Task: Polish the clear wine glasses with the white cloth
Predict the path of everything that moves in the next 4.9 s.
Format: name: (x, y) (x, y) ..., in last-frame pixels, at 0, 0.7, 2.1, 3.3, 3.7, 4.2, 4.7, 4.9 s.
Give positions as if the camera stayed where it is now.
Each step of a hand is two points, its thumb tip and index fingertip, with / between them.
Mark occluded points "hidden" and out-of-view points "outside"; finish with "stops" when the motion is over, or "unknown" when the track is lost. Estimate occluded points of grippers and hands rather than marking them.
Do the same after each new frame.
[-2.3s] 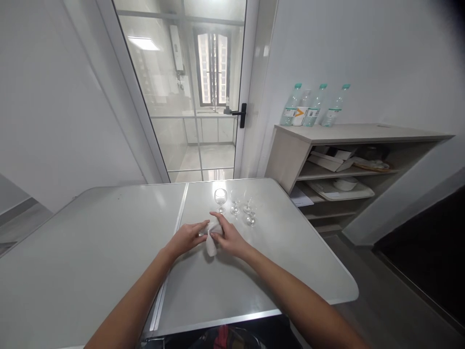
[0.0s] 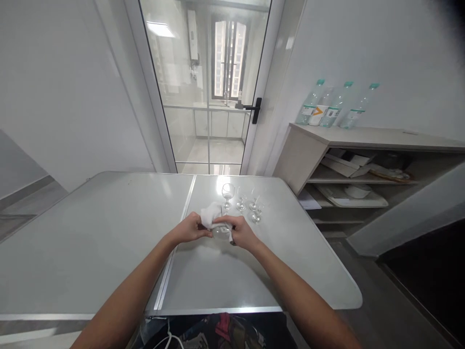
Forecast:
white cloth: (213, 217) (207, 237) (205, 236) (229, 230) (231, 224) (227, 216) (221, 223) (223, 224)
clear wine glass: (219, 228) hidden hidden (222, 227) (220, 221) (218, 218) (219, 227) (223, 229)
left hand: (213, 235)/(206, 235) (206, 237)/(200, 239) (210, 239)/(202, 238) (216, 230)/(208, 232) (215, 225)/(207, 230) (211, 221)/(199, 229) (214, 228)/(211, 232) (218, 231)/(212, 233)
right hand: (223, 231)/(214, 223) (227, 238)/(212, 240) (231, 241)/(215, 245) (223, 226)/(220, 226) (227, 219)/(225, 216) (225, 215)/(227, 221) (216, 228)/(215, 219) (227, 213)/(220, 218)

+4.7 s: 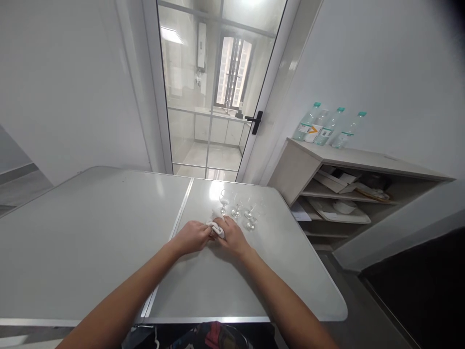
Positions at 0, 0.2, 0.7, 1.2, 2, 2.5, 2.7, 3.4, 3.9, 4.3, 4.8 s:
white cloth: (217, 228) (220, 228) (218, 219) (224, 220) (221, 224) (214, 232) (211, 229) (217, 235) (215, 230) (209, 245) (210, 242)
clear wine glass: (215, 232) (220, 234) (218, 227) (220, 223) (216, 222) (207, 217) (209, 218) (210, 220) (210, 221) (205, 223) (204, 226)
left hand: (210, 233)/(206, 236) (214, 236)/(208, 237) (219, 227)/(212, 236) (218, 225)/(213, 234) (214, 228)/(215, 234) (211, 220)/(208, 204) (211, 222)/(206, 205) (218, 228)/(213, 208) (215, 230)/(213, 209) (214, 229)/(210, 213) (213, 239)/(211, 221)
right hand: (212, 232)/(212, 224) (224, 219)/(217, 223) (221, 229)/(214, 225) (233, 212)/(221, 214) (213, 228)/(215, 220) (223, 218)/(208, 227) (216, 224)/(209, 226) (210, 231)/(212, 232) (210, 233)/(212, 233) (204, 242)/(205, 244) (205, 248)/(206, 248)

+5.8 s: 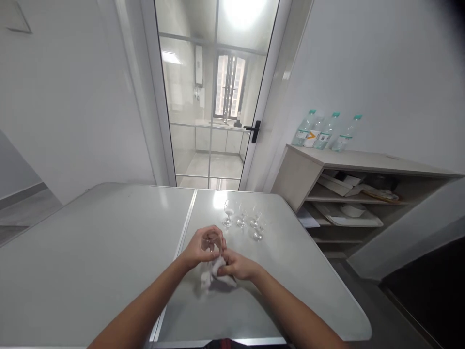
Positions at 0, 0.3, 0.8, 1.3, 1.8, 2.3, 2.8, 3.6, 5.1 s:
white cloth: (217, 272) (231, 229) (214, 250) (212, 258) (223, 238) hidden hidden (242, 279) (244, 286)
clear wine glass: (211, 243) (198, 229) (202, 237) (211, 243) (219, 252) (209, 231) (239, 234) (244, 229) (244, 229)
left hand: (220, 252)/(219, 237) (210, 225)/(200, 216) (216, 240)/(207, 225) (225, 251)/(217, 233) (225, 256)/(223, 239) (220, 233)/(210, 220) (215, 230)/(213, 225) (217, 230)/(214, 239) (220, 231)/(207, 239)
right hand: (215, 268)/(214, 266) (232, 233)/(229, 221) (228, 226)/(219, 227) (218, 240)/(217, 234) (219, 237)/(217, 242) (223, 262)/(213, 244) (236, 258)/(232, 243) (244, 255)/(239, 247) (229, 267)/(237, 272)

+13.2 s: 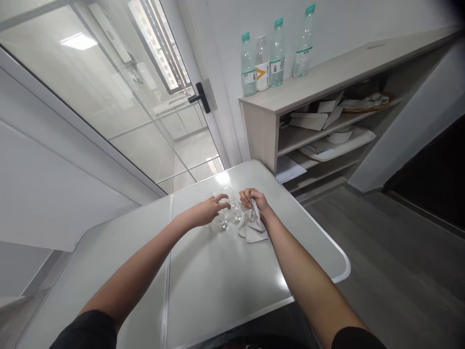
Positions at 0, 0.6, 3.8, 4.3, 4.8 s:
white cloth: (252, 224) (252, 224) hidden (205, 239) (187, 220)
clear wine glass: hidden (207, 227) (122, 281) (205, 232) (204, 228)
left hand: (218, 212)/(232, 211) (200, 219)/(208, 222) (99, 296)/(100, 294) (187, 238)/(181, 229) (189, 240)/(184, 230)

